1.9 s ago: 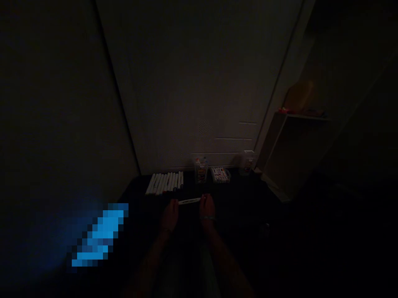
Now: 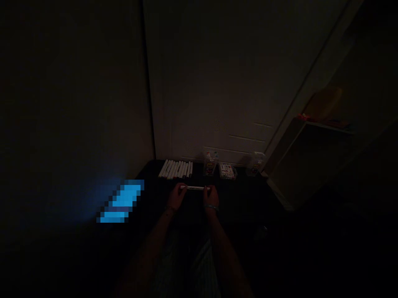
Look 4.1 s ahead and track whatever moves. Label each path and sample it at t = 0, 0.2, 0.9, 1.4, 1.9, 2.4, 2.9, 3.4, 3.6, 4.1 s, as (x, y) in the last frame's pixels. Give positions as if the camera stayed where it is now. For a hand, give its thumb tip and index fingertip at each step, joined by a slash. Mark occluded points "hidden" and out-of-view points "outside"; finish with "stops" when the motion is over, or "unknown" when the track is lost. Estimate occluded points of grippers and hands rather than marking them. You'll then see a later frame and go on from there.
left hand: (187, 188)/(187, 187) (185, 188)/(186, 186) (176, 185)/(180, 184) (181, 185)/(183, 188) (187, 189)/(187, 188) (187, 190)/(187, 188) (186, 189)/(186, 189) (187, 190)/(187, 188) (187, 190)/(187, 191) (183, 189)/(186, 189)
right hand: (207, 189)/(208, 188) (207, 189)/(207, 189) (204, 189)/(201, 188) (207, 191)/(204, 191) (210, 188)/(207, 191) (210, 188)/(207, 193) (206, 190)/(204, 190) (207, 189)/(204, 196) (206, 190)/(205, 196) (207, 190)/(205, 191)

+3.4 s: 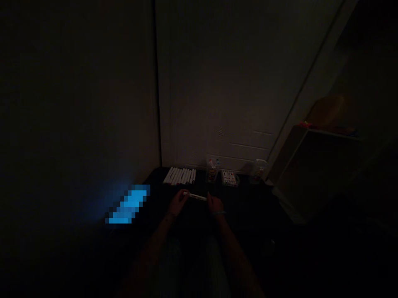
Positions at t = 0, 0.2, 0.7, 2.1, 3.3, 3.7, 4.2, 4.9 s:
right hand: (209, 195)/(207, 203) (209, 196)/(207, 203) (210, 196)/(208, 198) (213, 198)/(211, 190) (211, 195)/(208, 198) stops

